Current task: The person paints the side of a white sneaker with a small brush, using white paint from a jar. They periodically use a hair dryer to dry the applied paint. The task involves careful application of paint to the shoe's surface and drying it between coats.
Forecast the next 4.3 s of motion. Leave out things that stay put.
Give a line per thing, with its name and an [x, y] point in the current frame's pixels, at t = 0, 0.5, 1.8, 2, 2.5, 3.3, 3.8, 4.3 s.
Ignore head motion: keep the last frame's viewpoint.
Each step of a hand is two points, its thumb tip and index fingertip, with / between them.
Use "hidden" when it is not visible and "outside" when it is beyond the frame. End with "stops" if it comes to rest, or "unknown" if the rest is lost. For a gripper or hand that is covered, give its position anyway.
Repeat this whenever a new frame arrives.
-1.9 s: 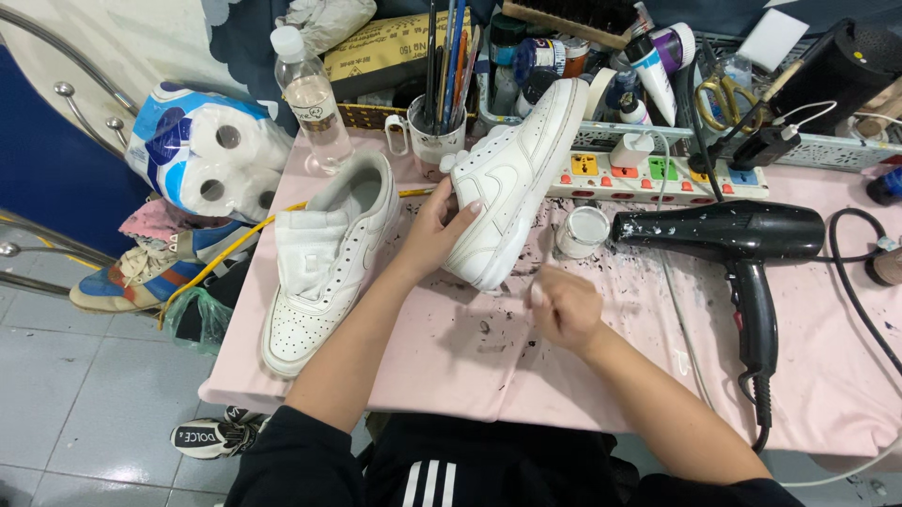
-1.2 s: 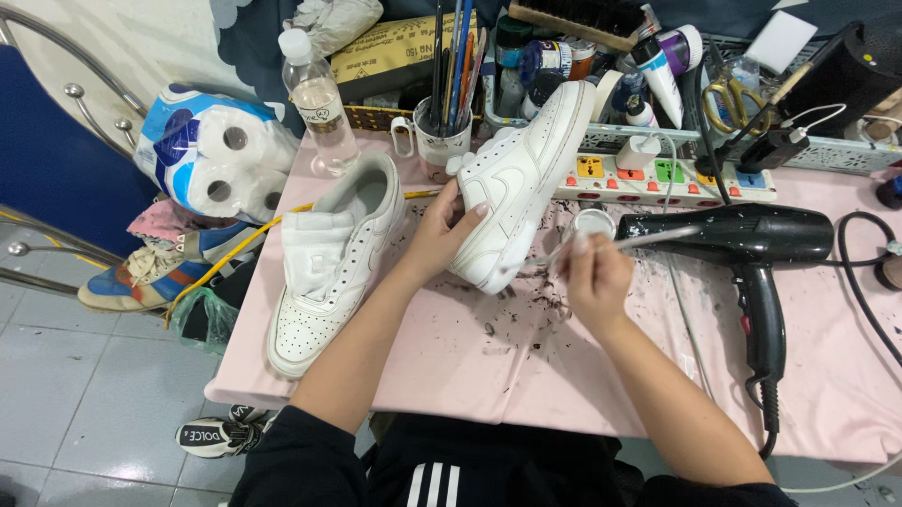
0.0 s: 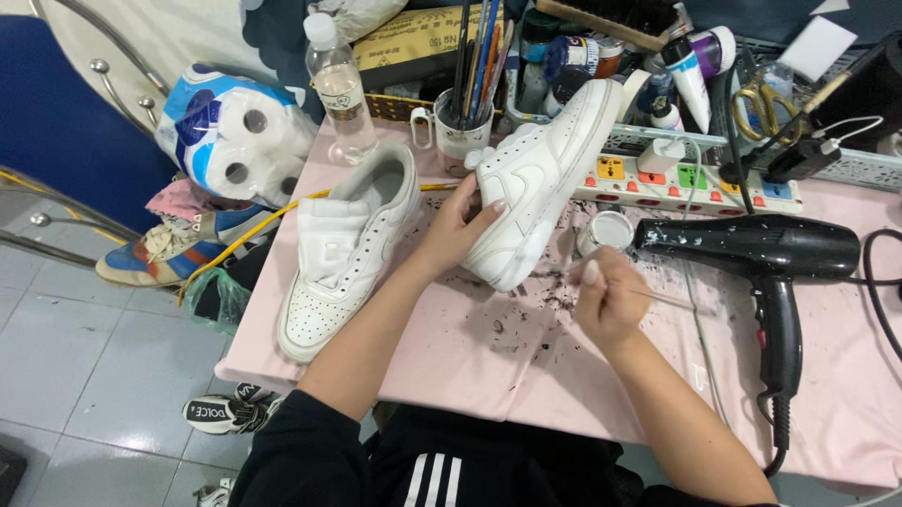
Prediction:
thin paintbrush: [615, 286] [627, 262] [629, 261] [621, 269] [618, 276] [641, 248] [628, 266] [632, 268]
right hand: [585, 262]/[579, 271] [599, 250]/[597, 263] [603, 249]/[599, 257] [592, 258]/[592, 272] [587, 258]/[581, 268] [620, 243]/[614, 251] [604, 255]/[601, 264] [612, 251]/[606, 259]

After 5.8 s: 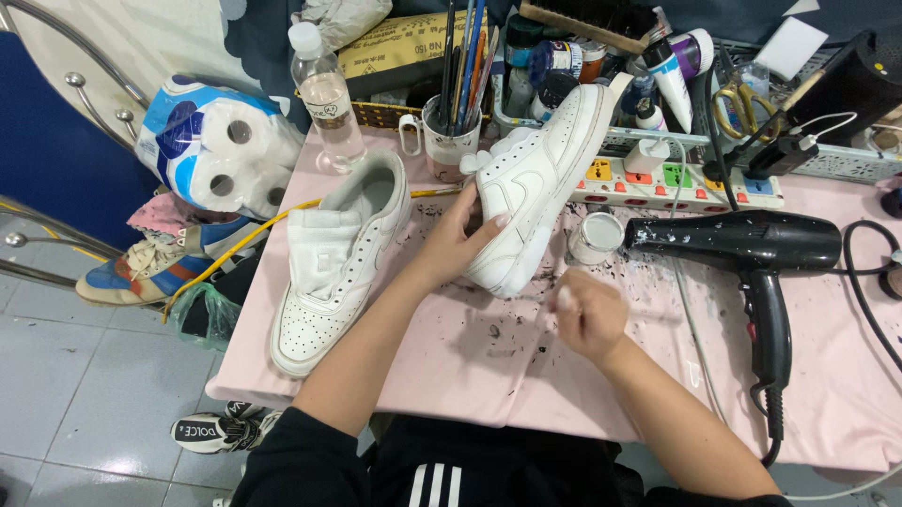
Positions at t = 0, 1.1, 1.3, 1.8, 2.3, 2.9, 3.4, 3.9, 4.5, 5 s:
thin paintbrush: [592, 301] [569, 313] [619, 294] [568, 317] [574, 313] [634, 245] [647, 231] [649, 268] [666, 249] [605, 307]
left hand: [506, 220]/[492, 169] [507, 222]/[496, 172] [509, 223]/[497, 175] [507, 224]/[497, 177] [509, 222]/[498, 174] [510, 227]/[496, 174] [508, 239]/[496, 185] stops
right hand: [565, 286]/[565, 297] [542, 304]/[546, 314] [590, 272]/[586, 288] [542, 304]/[547, 315] [548, 288]/[552, 301] [612, 233]/[602, 250] [627, 221]/[615, 239] [627, 240]/[616, 251] [645, 228]/[629, 237] [578, 291]/[575, 305]

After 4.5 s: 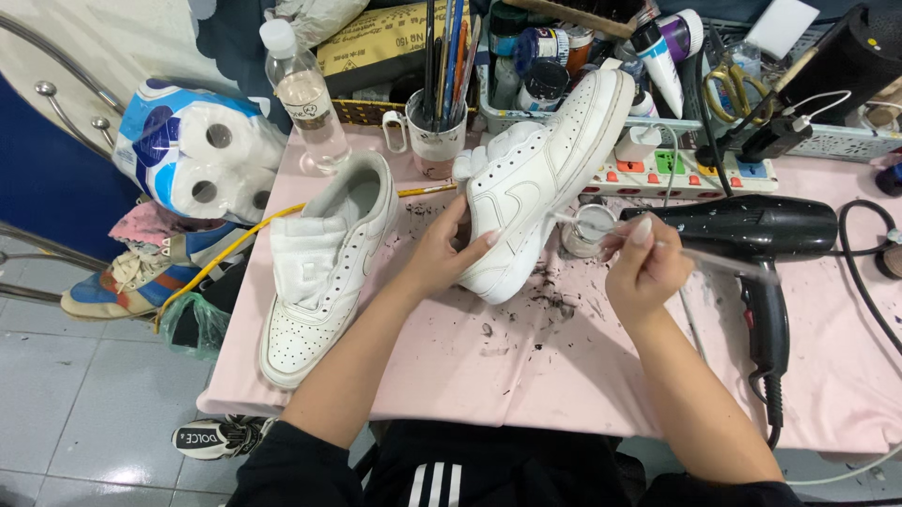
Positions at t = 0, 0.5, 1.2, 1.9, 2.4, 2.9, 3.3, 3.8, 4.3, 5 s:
white sneaker with tape on the toe: [543, 186] [540, 184] [537, 183] [532, 183] [527, 183] stops
thin paintbrush: [660, 246] [598, 308] [610, 303] [655, 239] [658, 257] [631, 300] [623, 287] [611, 312] [638, 297] [602, 296]
right hand: [637, 226]/[621, 235] [571, 293]/[568, 306] [586, 284]/[582, 290] [633, 220]/[620, 231] [637, 235]/[618, 243] [593, 276]/[592, 287] [601, 260]/[592, 266] [583, 284]/[578, 282] [622, 276]/[612, 275] [578, 266]/[571, 271]

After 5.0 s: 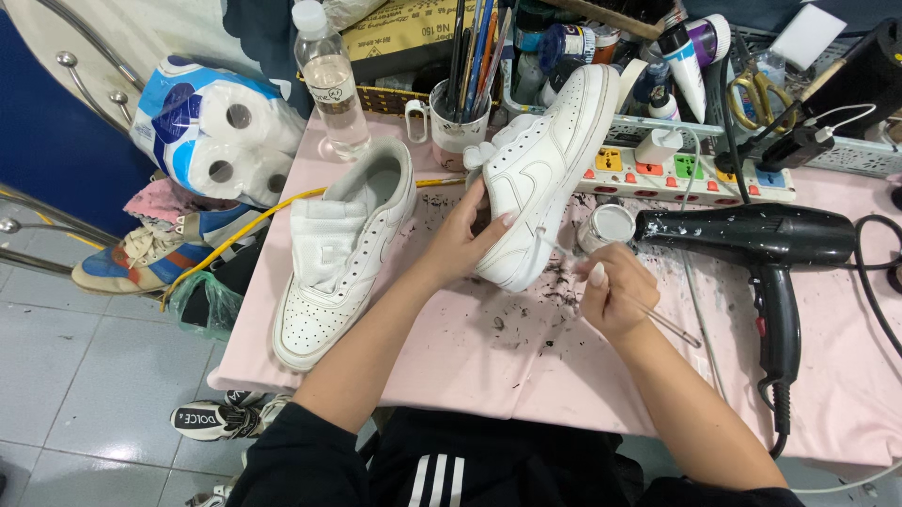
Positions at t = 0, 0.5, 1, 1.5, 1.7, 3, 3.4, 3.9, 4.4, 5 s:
white sneaker with tape on the toe: [544, 176] [545, 177] [545, 175] [545, 176] [545, 175] [546, 177] [546, 176] [545, 176] [559, 178] [566, 176]
thin paintbrush: [620, 292] [597, 332] [623, 295] [601, 336] [571, 336] [621, 330] [636, 321] [624, 301] [634, 281] [656, 263]
right hand: [598, 260]/[589, 265] [571, 299]/[570, 306] [597, 268]/[590, 288] [570, 297]/[572, 304] [540, 313]/[544, 316] [578, 301]/[577, 312] [595, 291]/[590, 301] [592, 288]/[593, 301] [605, 269]/[609, 288] [616, 252]/[611, 270]

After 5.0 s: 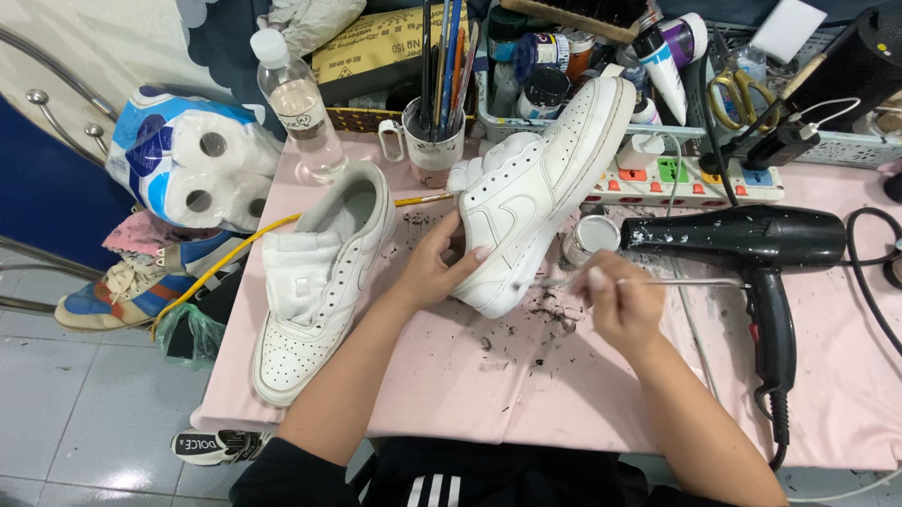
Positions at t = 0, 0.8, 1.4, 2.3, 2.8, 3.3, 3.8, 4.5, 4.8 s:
thin paintbrush: [631, 282] [660, 269] [632, 301] [753, 237] [667, 228] [742, 204] [695, 249] [682, 282] [640, 291]
right hand: [591, 273]/[588, 290] [635, 256]/[621, 263] [601, 283]/[598, 292] [749, 221]/[720, 229] [621, 220]/[628, 225] [719, 193]/[695, 209] [670, 235]/[653, 236] [670, 257]/[652, 249] [618, 268]/[608, 276]

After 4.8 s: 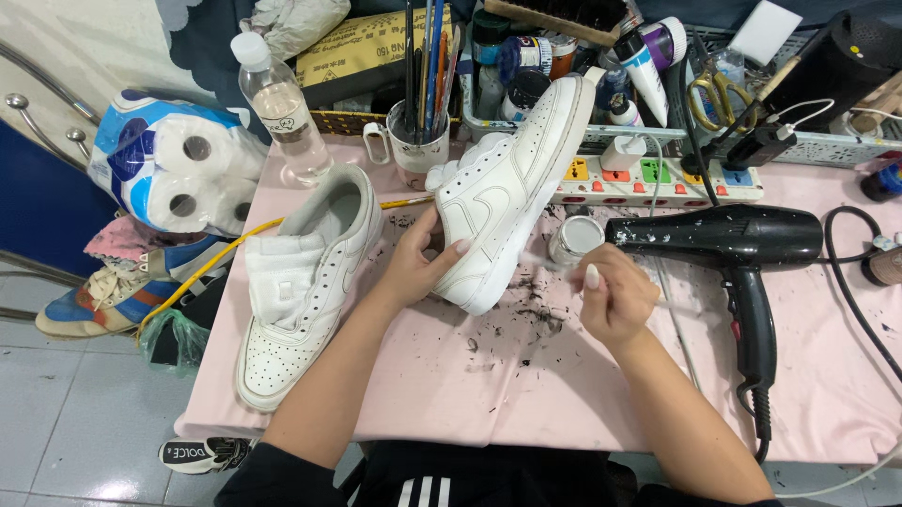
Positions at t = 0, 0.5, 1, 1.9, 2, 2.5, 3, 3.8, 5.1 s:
thin paintbrush: [617, 286] [626, 284] [640, 271] [600, 294] [608, 284] [594, 299] [591, 324] [563, 339] [556, 369]
right hand: [595, 264]/[587, 271] [598, 261]/[589, 269] [618, 245]/[608, 244] [573, 273]/[576, 284] [580, 267]/[586, 286] [566, 279]/[566, 294] [563, 288]/[564, 296] [530, 315]/[530, 324] [529, 339]/[532, 341]

